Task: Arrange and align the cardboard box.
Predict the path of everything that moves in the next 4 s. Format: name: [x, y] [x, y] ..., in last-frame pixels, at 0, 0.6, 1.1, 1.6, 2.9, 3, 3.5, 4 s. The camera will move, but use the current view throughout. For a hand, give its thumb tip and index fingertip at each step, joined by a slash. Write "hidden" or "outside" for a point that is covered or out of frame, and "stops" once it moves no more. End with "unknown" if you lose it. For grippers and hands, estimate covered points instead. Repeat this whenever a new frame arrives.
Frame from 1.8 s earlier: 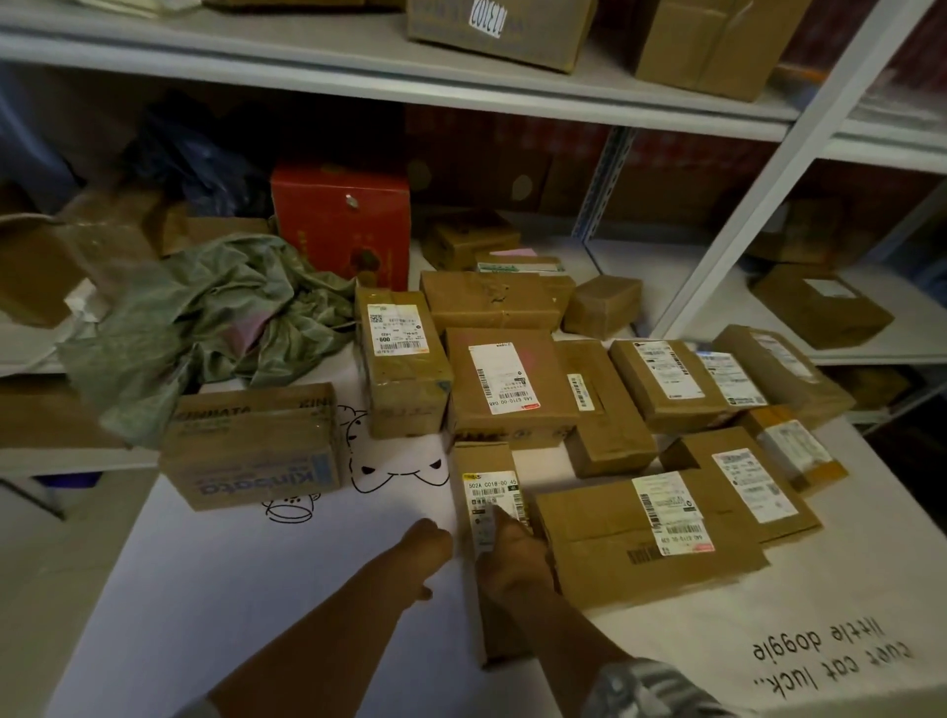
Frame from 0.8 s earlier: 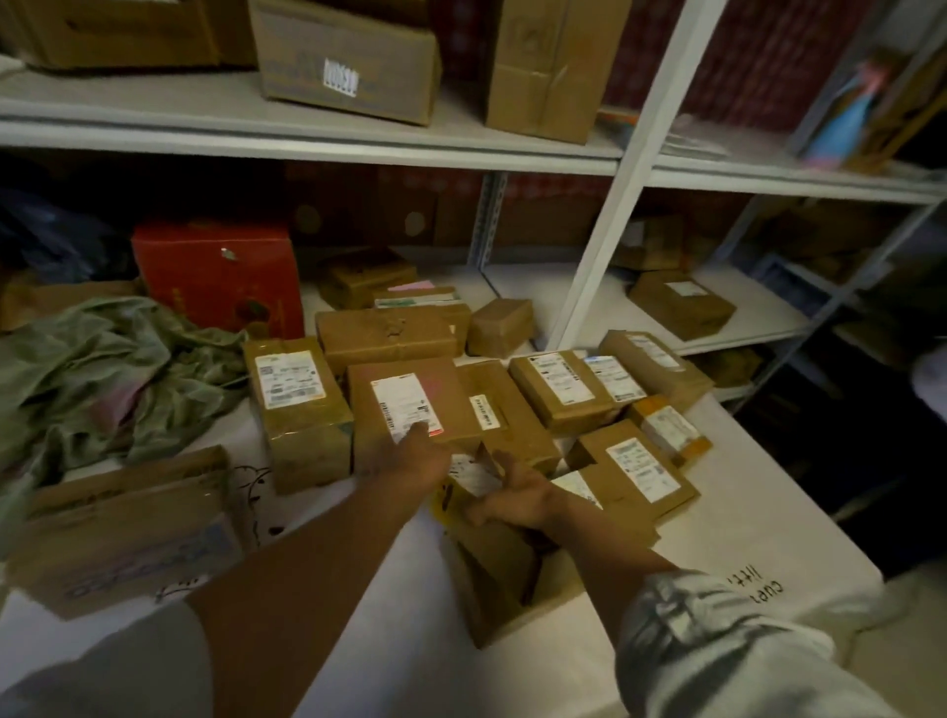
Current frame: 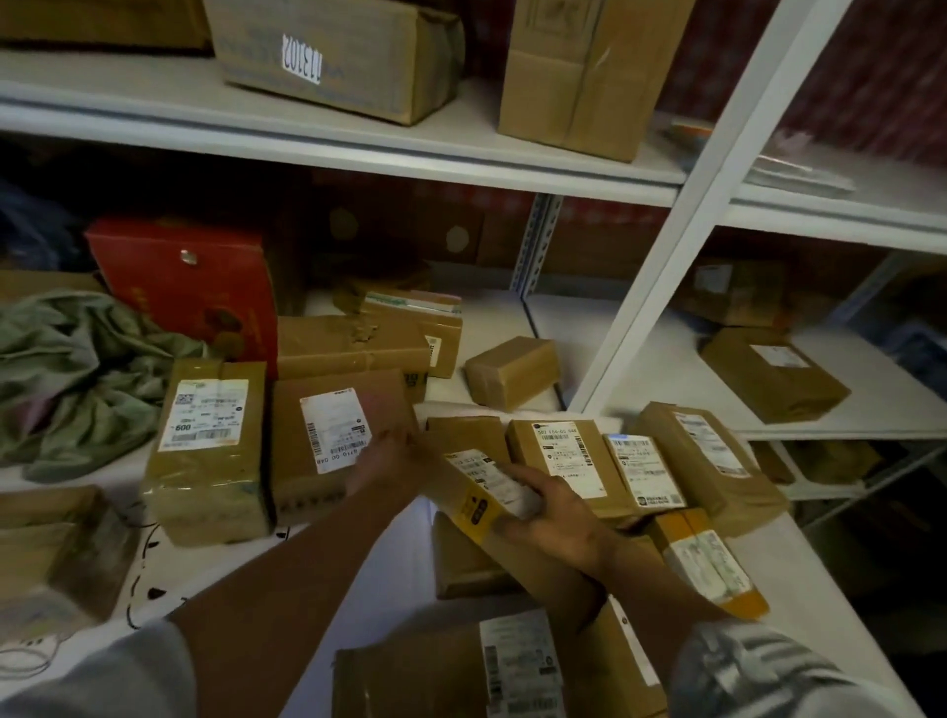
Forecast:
long narrow cardboard box with yellow mark: [511, 530] [459, 473] [475, 475] stops
square reddish-brown cardboard box: [343, 438] [347, 438] [350, 441] [369, 466] stops
yellow-taped cardboard box: [209, 447] [209, 447] [209, 447] [190, 451] stops
Kinbata cardboard box: [56, 560] [56, 560] [56, 560] [56, 560] [187, 685] [206, 676] [220, 659] [220, 606]
left hand: [413, 450]/[415, 448] [365, 484]/[382, 453] [341, 459]/[325, 404] [159, 441]/[166, 400] [4, 666]/outside [7, 655]/outside [14, 582]/[40, 650] [11, 626]/[48, 638]
right hand: [492, 526]/[493, 472] [429, 486]/[454, 432] [379, 446]/[406, 433] [215, 421]/[226, 392] [196, 621]/[256, 660] [225, 604]/[282, 646] [234, 543]/[293, 607] [230, 627]/[265, 661]

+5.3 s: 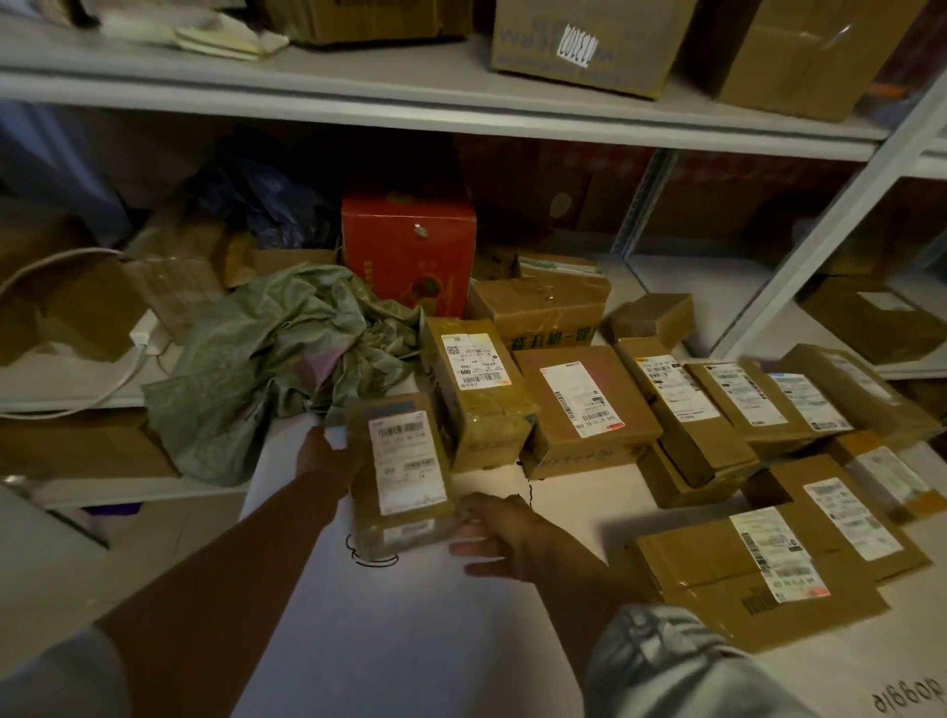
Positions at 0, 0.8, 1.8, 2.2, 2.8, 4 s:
Kinbata cardboard box: [400, 474] [404, 440] [427, 455] stops
cardboard box with green Chinese lettering: [539, 312] [539, 312] [539, 312] [546, 317] [549, 324] [643, 382]
left hand: [366, 450]/[337, 429] [381, 444]/[377, 427] unknown
right hand: [457, 501]/[453, 522] [433, 469]/[437, 478] [549, 359]/[559, 362] [593, 287]/[595, 289] [619, 267]/[616, 299] [778, 338]/[771, 387]

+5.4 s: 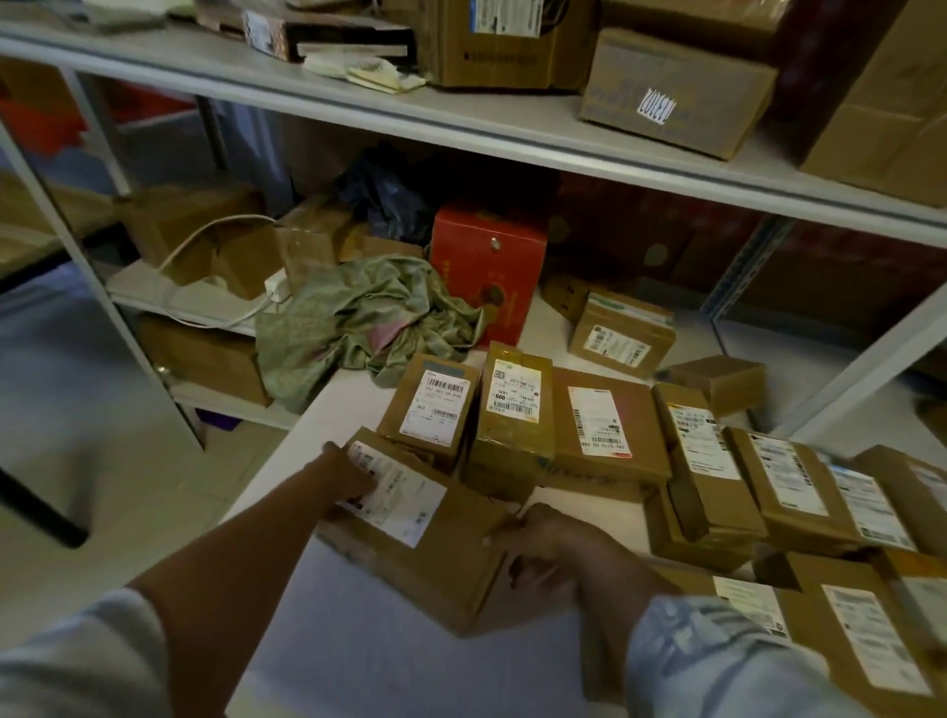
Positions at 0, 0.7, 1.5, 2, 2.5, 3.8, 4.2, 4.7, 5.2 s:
cardboard box with green Chinese lettering: [417, 526] [349, 427] [334, 400] stops
cardboard box with green-and-white tape: [621, 335] [621, 335] [621, 335] [615, 335] [599, 346] [564, 423] [447, 536] [429, 558] [401, 601]
small brown cardboard box: [715, 385] [715, 385] [715, 385] [706, 384] [699, 383] [728, 421] [613, 540] [541, 581] [556, 602]
left hand: [374, 481]/[335, 455] [342, 400]/[321, 374] [629, 323]/[628, 307] [666, 333]/[650, 301] [641, 349]/[645, 306] [655, 416]/[589, 323] [556, 530]/[469, 445] [484, 602]/[463, 491] [442, 566]/[469, 514]
right hand: [479, 539]/[501, 535] [366, 467]/[372, 473] [666, 347]/[660, 347] unknown

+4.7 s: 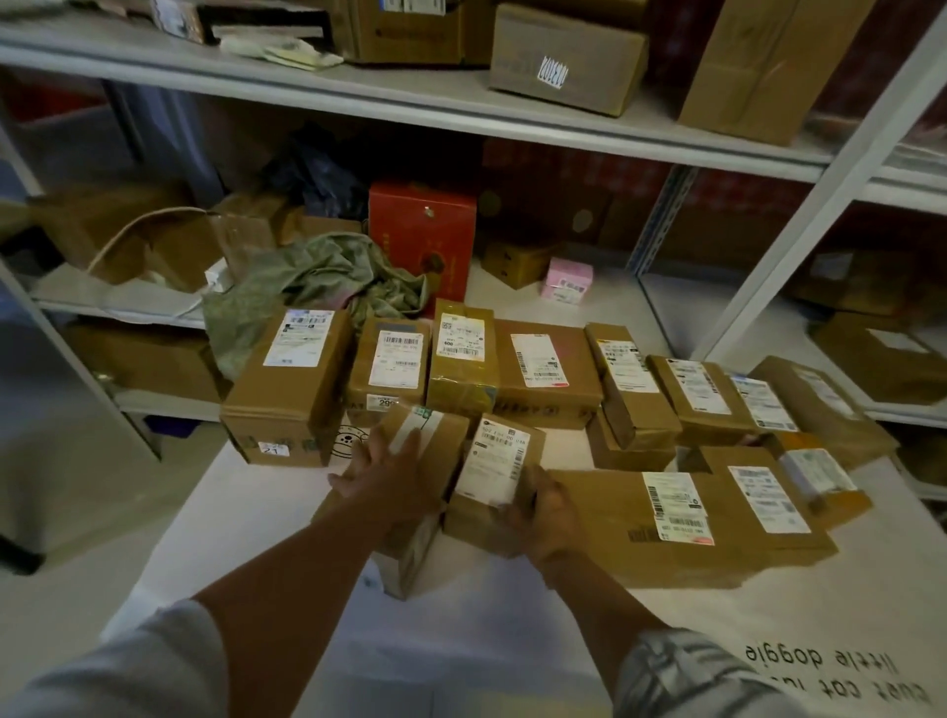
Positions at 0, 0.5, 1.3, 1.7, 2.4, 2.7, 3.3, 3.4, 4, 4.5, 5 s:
cardboard box with green-and-white tape: [400, 496] [380, 533] [366, 486] [386, 519] [402, 493] [393, 466] [394, 530] [394, 528] [419, 484] [438, 483] [426, 478]
small brown cardboard box: [494, 481] [501, 476] [501, 476] [501, 476] [501, 476] [501, 476] [501, 476] [501, 476] [501, 476] [512, 484] [504, 452]
left hand: [448, 507]/[421, 422] [406, 473]/[427, 436] [373, 433]/[375, 366] [396, 448]/[402, 425] [360, 462]/[360, 436] [378, 356]/[381, 355] [410, 423]/[438, 395] [410, 424]/[449, 396] [398, 489]/[387, 438] [417, 469]/[399, 441] [481, 475]/[480, 420]
right hand: [494, 504]/[513, 472] [431, 484]/[454, 383] [429, 500]/[424, 449] [405, 475]/[409, 434] [403, 502]/[448, 424] [425, 442]/[444, 447] [405, 510]/[424, 524] [405, 511]/[423, 528] [429, 517]/[443, 515] [475, 493]/[500, 470] [543, 471]/[547, 477]

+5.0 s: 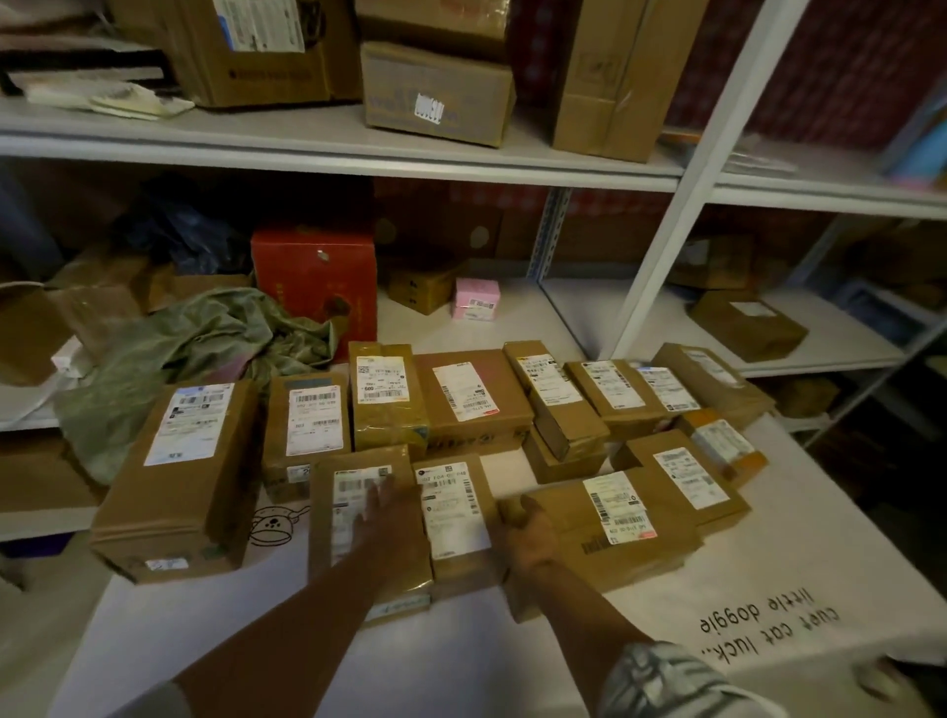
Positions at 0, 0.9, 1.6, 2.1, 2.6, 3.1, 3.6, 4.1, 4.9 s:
cardboard box with green-and-white tape: [367, 530] [247, 553] stops
large flat cardboard box: [604, 533] [571, 501] [564, 497] stops
medium flat cardboard box with white label: [684, 481] [684, 481] [684, 481] [684, 476] [664, 480] [665, 475] [656, 467] stops
small orange-taped box: [722, 446] [722, 446] [722, 446] [722, 446] [721, 436] [736, 456] [737, 451] [722, 438] [746, 450]
oblong cardboard box with long white label: [713, 383] [713, 383] [713, 383] [713, 383] [713, 383] [713, 383] [718, 378] [725, 380] [776, 382]
left hand: [427, 531]/[415, 471] [547, 541]/[556, 480] [550, 425]/[530, 416] [603, 406]/[590, 367] [715, 525]/[702, 460] [725, 464]/[704, 416] [724, 465]/[726, 421] [716, 471]/[704, 412] [674, 476]/[656, 433]
right hand: [490, 511]/[495, 515] [613, 501]/[612, 477] [581, 440]/[579, 421] [626, 424]/[623, 423] [698, 454]/[725, 421] [729, 414]/[733, 394] [715, 407]/[721, 385] [720, 403]/[721, 393] [709, 395]/[704, 382]

